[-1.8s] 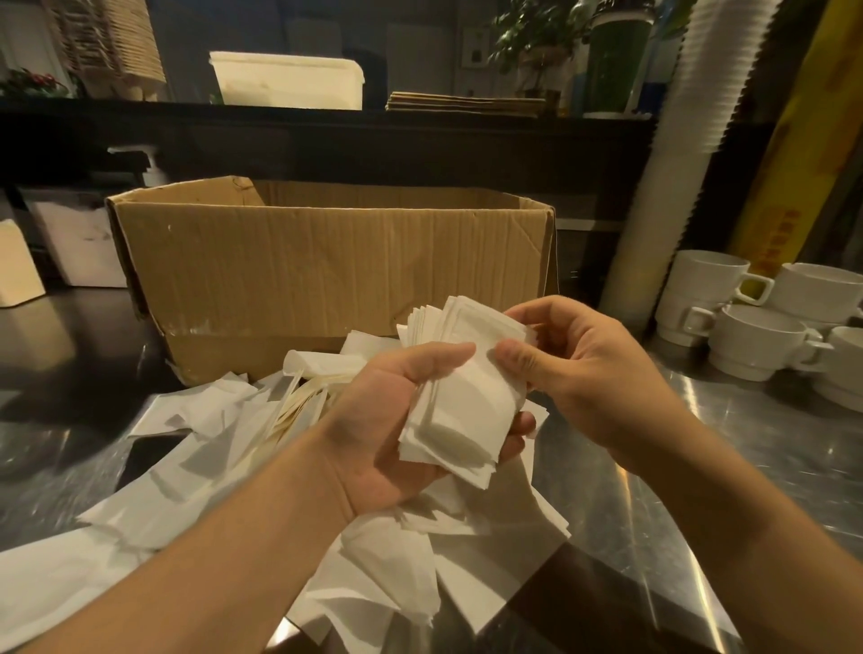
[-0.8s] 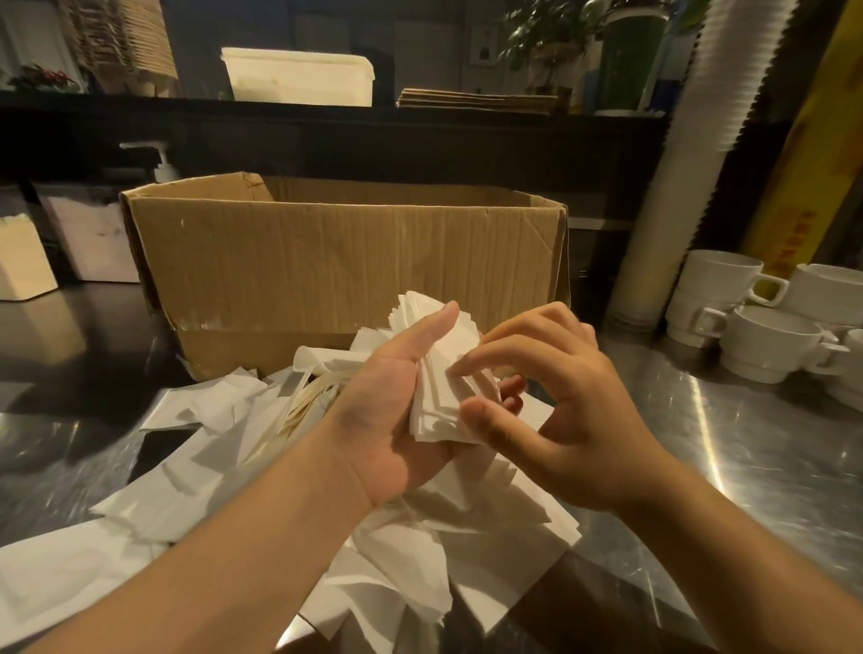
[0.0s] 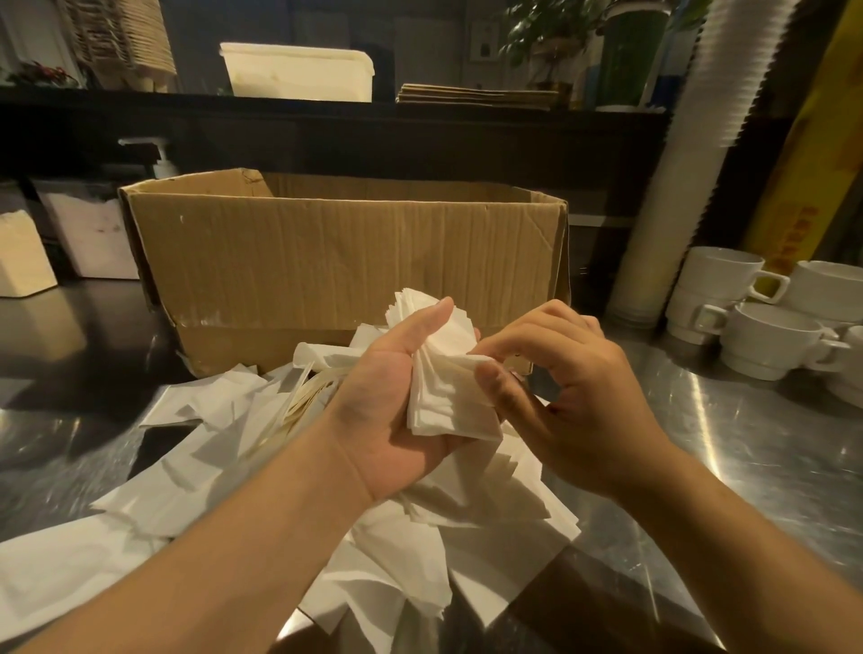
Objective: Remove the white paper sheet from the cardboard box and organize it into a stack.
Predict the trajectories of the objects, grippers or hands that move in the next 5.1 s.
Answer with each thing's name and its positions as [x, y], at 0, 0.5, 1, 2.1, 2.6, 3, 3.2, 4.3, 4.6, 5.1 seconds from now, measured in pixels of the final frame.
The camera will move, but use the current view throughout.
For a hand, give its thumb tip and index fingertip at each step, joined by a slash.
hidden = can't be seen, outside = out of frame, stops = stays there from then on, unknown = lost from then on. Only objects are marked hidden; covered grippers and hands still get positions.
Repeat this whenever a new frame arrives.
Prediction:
stack of white paper sheets: [445, 371] [442, 371] [442, 371] [431, 361] [401, 338] [386, 328] [389, 329] [391, 333] [391, 336] [370, 330]
small bunch of white paper sheets: [386, 572] [386, 572] [386, 572] [386, 572] [386, 572] [386, 572] [363, 592] [339, 618] [338, 609] [504, 377]
left hand: [458, 303]/[502, 343] [463, 304]/[515, 345] [461, 302]/[504, 336] [450, 298]/[482, 321] [401, 275]/[444, 297] [382, 269]/[417, 289] [386, 270]/[419, 286] [390, 275]/[423, 295] [391, 277]/[425, 298] [365, 272]/[397, 288]
right hand: [481, 363]/[473, 360] [461, 377]/[460, 361] [463, 396]/[456, 367] [482, 366]/[466, 373] [473, 477]/[431, 394] [441, 631]/[382, 525] [406, 607]/[313, 510] [416, 591]/[330, 566] [387, 566]/[346, 562] [499, 368]/[484, 376]

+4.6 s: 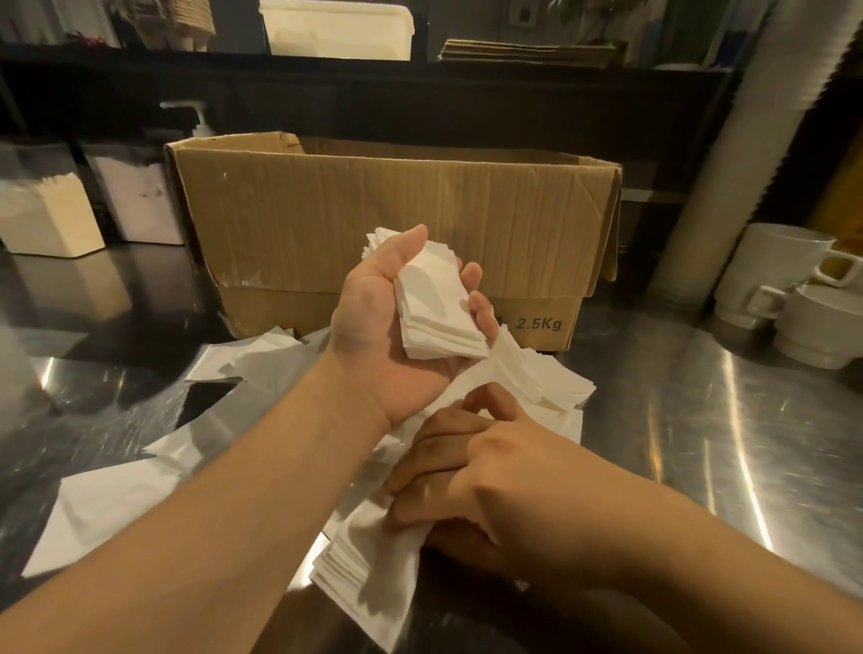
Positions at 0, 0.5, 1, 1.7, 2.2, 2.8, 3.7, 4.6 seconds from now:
stack of white paper sheets: [431, 299] [410, 292] [419, 295] [424, 297] [430, 298] [430, 299] [432, 303] [453, 305]
small bunch of white paper sheets: [378, 560] [551, 344] [555, 413] hidden hidden hidden hidden hidden
folded white paper sheet: hidden hidden hidden [567, 385] [578, 358] [559, 418] [557, 415] [628, 369]
left hand: [436, 237]/[468, 262] [409, 231]/[439, 250] [415, 231]/[449, 247] [425, 236]/[455, 252] [434, 237]/[465, 256] [434, 240]/[464, 259] [438, 245]/[467, 263] [476, 256]/[504, 272]
right hand: [424, 525]/[383, 518] [544, 336]/[527, 344] [506, 390]/[530, 358] [550, 336]/[551, 322] [568, 310]/[559, 303] [541, 459]/[527, 384] [556, 431]/[538, 384] [630, 308]/[606, 320]

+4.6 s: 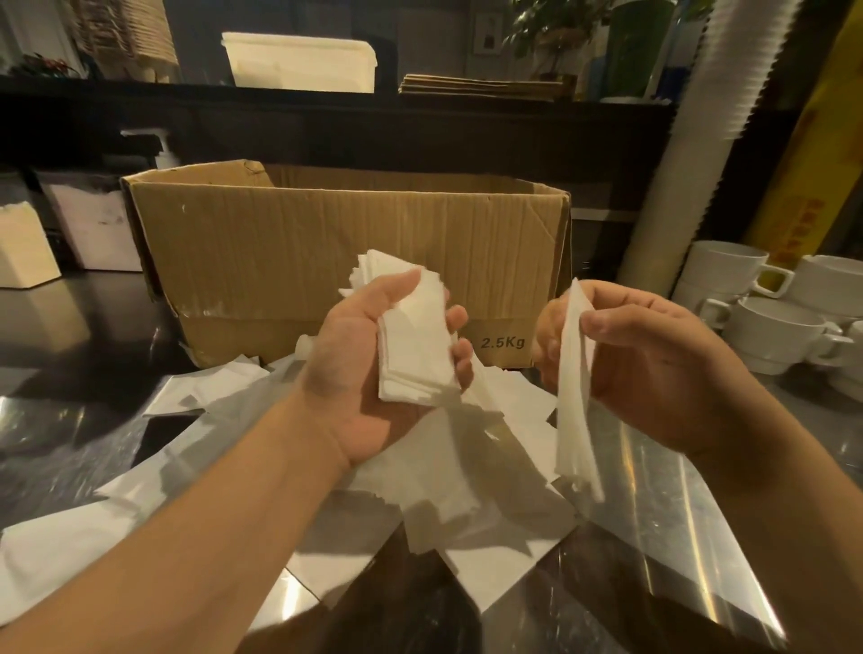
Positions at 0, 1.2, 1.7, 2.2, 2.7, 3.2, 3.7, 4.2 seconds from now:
folded white paper sheet: [576, 388] [420, 326] hidden hidden hidden hidden hidden hidden
thin bunch of folded white paper sheets: [442, 472] [442, 472] [440, 465] [496, 412] [497, 413] [490, 420] [508, 392] [537, 348]
left hand: [431, 285]/[460, 298] [425, 277]/[472, 296] [408, 268]/[453, 285] [401, 266]/[447, 282] [400, 265]/[441, 286] [402, 269]/[445, 280] [403, 270]/[447, 282] [426, 285]/[456, 286]
right hand: [574, 331]/[555, 342] [495, 398]/[491, 387] [437, 446]/[455, 429] [484, 368]/[498, 383] [510, 389]/[508, 379] [466, 444]/[465, 387] [504, 356]/[504, 353] [534, 329]/[524, 314]

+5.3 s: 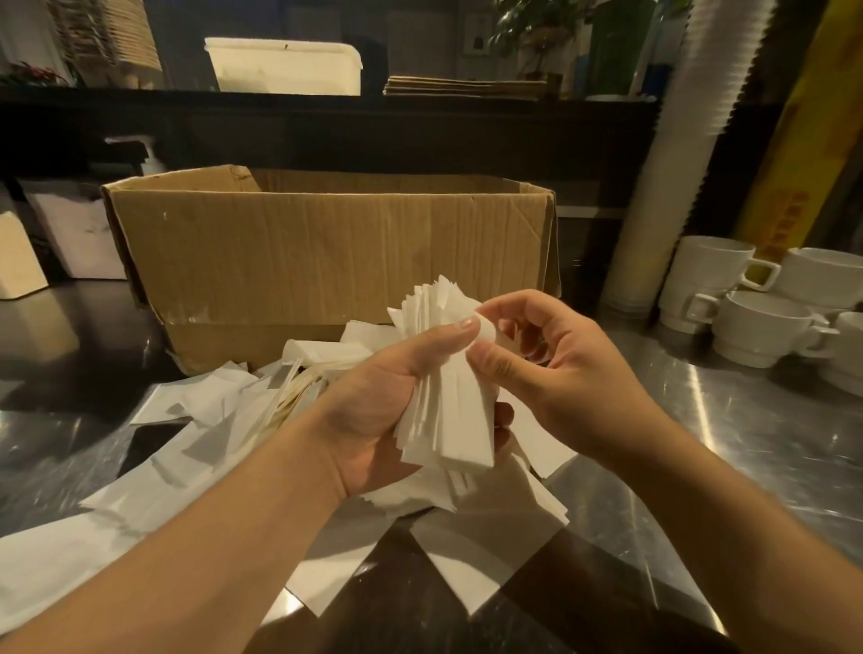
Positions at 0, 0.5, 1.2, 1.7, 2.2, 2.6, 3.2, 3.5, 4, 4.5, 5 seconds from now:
stack of white paper sheets: [448, 384] [455, 410] [674, 417] [692, 460] [675, 454] [672, 446] [713, 408] [699, 418] [679, 442] [652, 435] [652, 434]
left hand: [481, 331]/[508, 355] [499, 412]/[527, 390] [663, 456]/[646, 391] [663, 493]/[637, 364] [649, 489]/[626, 380] [667, 497]/[645, 396] [700, 464]/[662, 406] [719, 497]/[639, 346] [673, 493]/[657, 402] [639, 462]/[627, 396] [646, 468]/[632, 400]
right hand: [475, 345]/[474, 318] [479, 360]/[484, 271] [719, 439]/[702, 394] [709, 462]/[715, 378] [703, 481]/[721, 427] [680, 494]/[704, 361] [727, 450]/[710, 384] [744, 438]/[733, 395] [701, 516]/[713, 354] [696, 460]/[722, 430] [696, 458]/[700, 427]

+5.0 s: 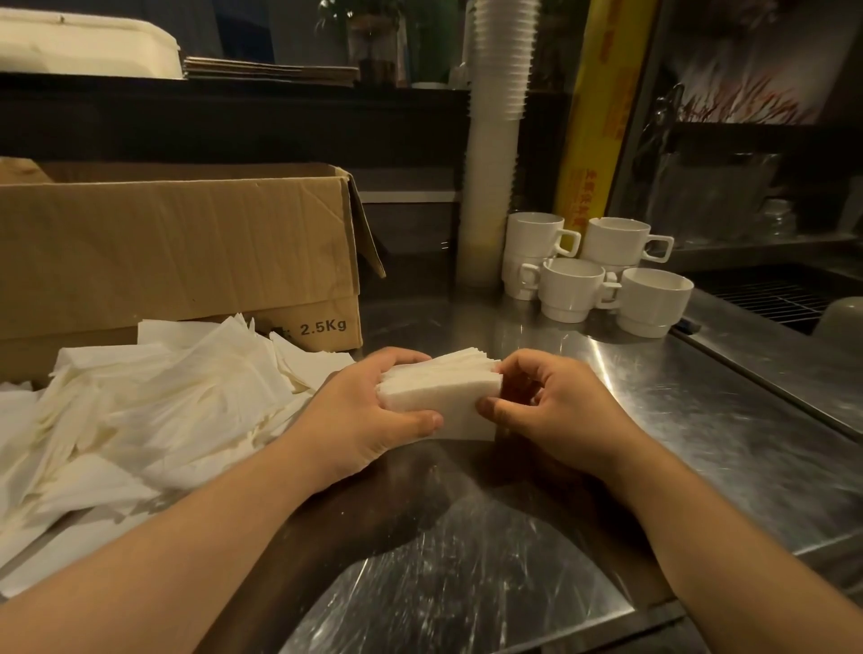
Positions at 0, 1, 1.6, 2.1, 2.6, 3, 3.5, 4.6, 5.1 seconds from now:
left hand: [440, 422]/[428, 363] [442, 424]/[430, 365] [443, 430]/[430, 361] [442, 432]/[430, 360] [442, 427]/[432, 367] [443, 428]/[432, 363] [443, 425]/[433, 365] [457, 439]/[449, 364] [448, 427]/[447, 382]
right hand: [479, 405]/[485, 378] [480, 403]/[483, 380] [487, 389]/[496, 376] [481, 400]/[492, 379] [480, 399]/[488, 369] [475, 407]/[484, 373] [485, 389]/[500, 354] [467, 425]/[468, 372] [471, 430]/[471, 379]

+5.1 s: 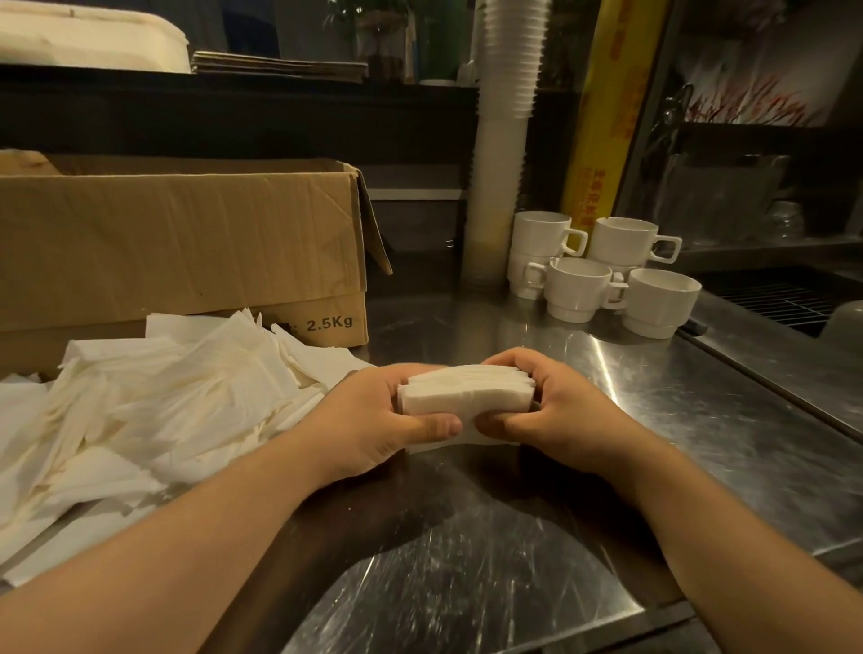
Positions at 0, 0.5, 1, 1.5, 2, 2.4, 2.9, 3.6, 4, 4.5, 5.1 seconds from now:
stack of white paper sheets: [467, 398] [465, 394] [485, 373] [458, 366] [458, 394] [449, 389] stops
left hand: [455, 424]/[454, 379] [449, 415]/[446, 381] [456, 417]/[449, 383] [467, 427]/[426, 303] [441, 418]/[438, 368] [435, 410]/[428, 364] [443, 413]/[430, 359] [444, 418]/[433, 359] [444, 418]/[433, 357] [442, 420]/[431, 356] [443, 413]/[432, 357]
right hand: [478, 428]/[478, 376] [486, 399]/[489, 366] [495, 385]/[496, 333] [484, 389]/[484, 344] [482, 400]/[506, 356] [485, 403]/[503, 378] [488, 402]/[492, 372] [490, 396]/[497, 377] [513, 366]/[495, 366] [491, 383]/[482, 374] [482, 414]/[482, 386]

